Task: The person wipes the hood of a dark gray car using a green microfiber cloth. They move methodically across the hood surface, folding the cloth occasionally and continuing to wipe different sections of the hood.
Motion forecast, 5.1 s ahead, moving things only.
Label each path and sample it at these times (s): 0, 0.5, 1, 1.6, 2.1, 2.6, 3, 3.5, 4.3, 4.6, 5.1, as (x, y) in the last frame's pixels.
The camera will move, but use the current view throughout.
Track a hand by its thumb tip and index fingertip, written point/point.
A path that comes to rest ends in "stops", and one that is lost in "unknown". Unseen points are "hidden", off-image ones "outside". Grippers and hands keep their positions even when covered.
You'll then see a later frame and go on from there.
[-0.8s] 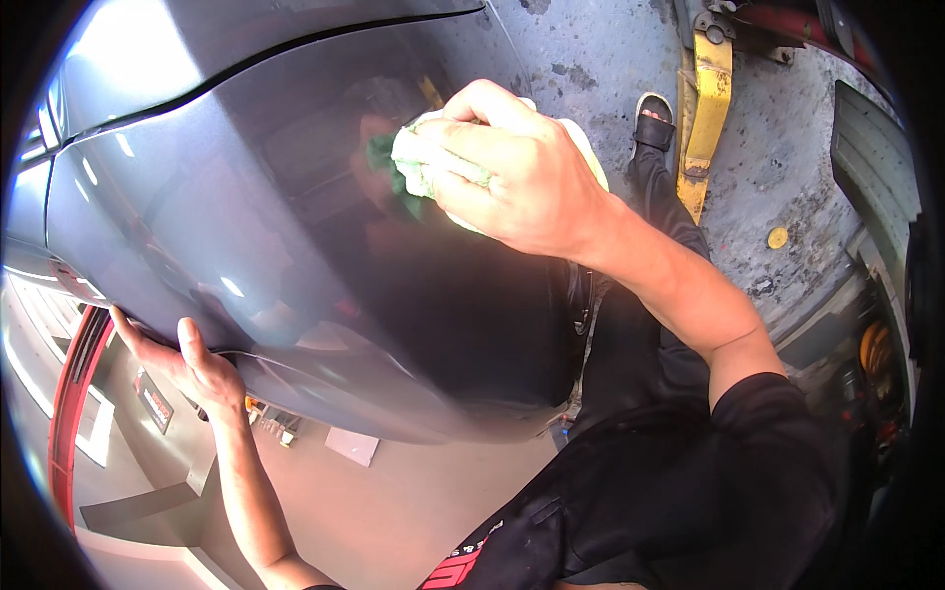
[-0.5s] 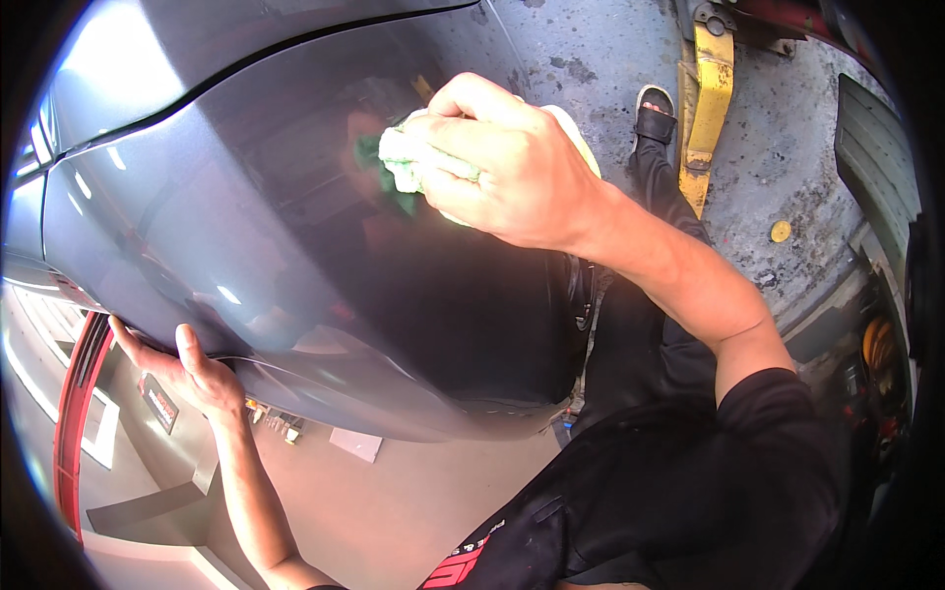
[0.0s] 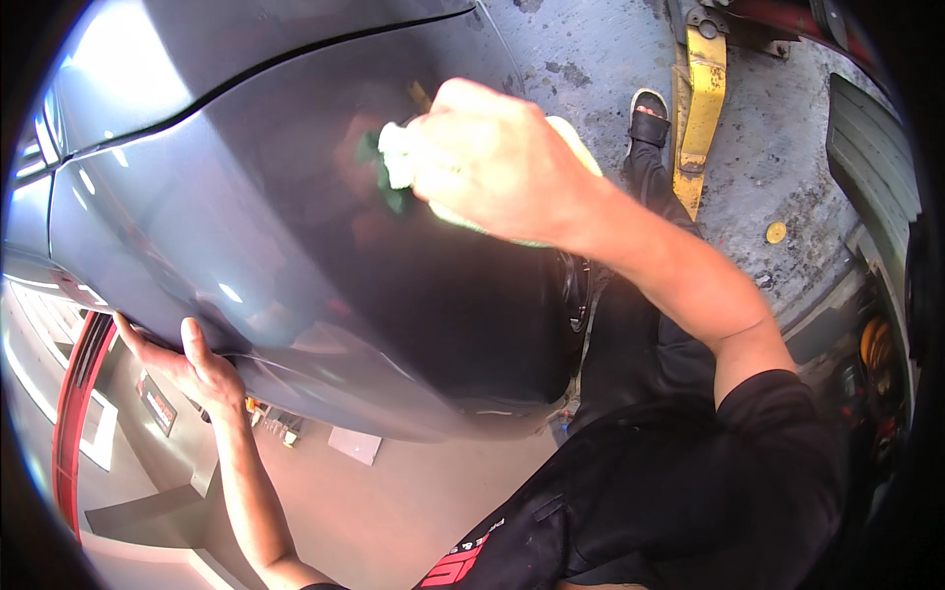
green microfiber cloth: (408, 155) (525, 169) (478, 64) (499, 72) (484, 53) (499, 48) (477, 22) (513, 131) (442, 114) (506, 155) (483, 142)
left hand: (181, 314)/(117, 314) (185, 318)/(117, 314) (173, 322)/(111, 316) (161, 352)/(115, 338) unknown
right hand: (429, 171)/(419, 156) (503, 173)/(492, 130) (429, 65)/(438, 18) (471, 50)/(476, 29) (465, 34)/(474, 25) (481, 21)/(467, 23) (461, 14)/outside (483, 115)/(495, 94) (387, 183)/(379, 73) (475, 140)/(492, 91) (434, 121)/(459, 52)

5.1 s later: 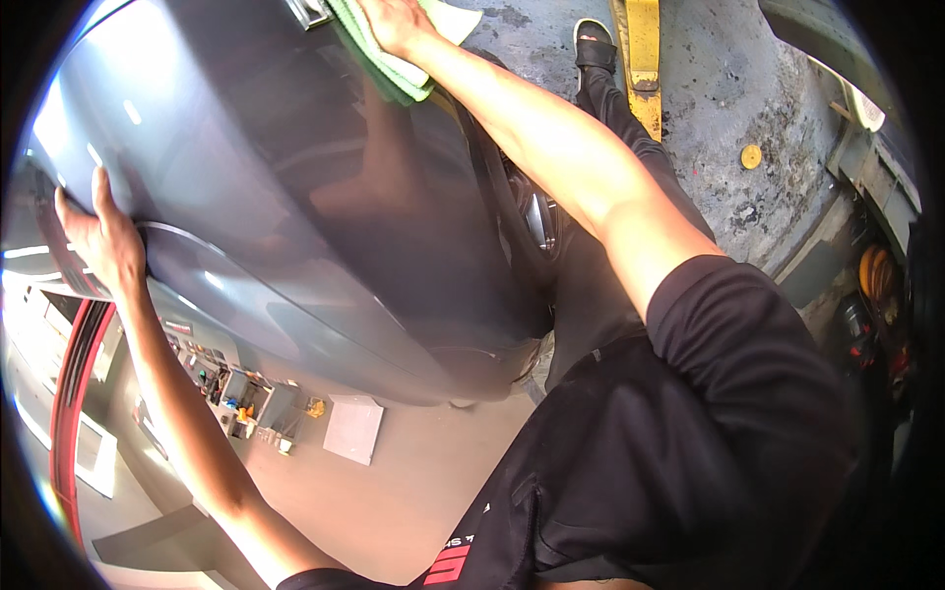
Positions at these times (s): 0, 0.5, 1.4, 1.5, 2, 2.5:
green microfiber cloth: (399, 32) (249, 104) (293, 306) (358, 368) (378, 443) (71, 311)
left hand: (101, 165)/(59, 193) (63, 243)/(76, 191) (363, 416)/(351, 364) (334, 413)/(319, 352) (304, 433)/(307, 407) (82, 389)/(76, 304)
right hand: (345, 9)/outside (263, 190)/(209, 129) (292, 343)/(266, 300) (339, 388)/(312, 335) (300, 485)/(295, 365) unknown

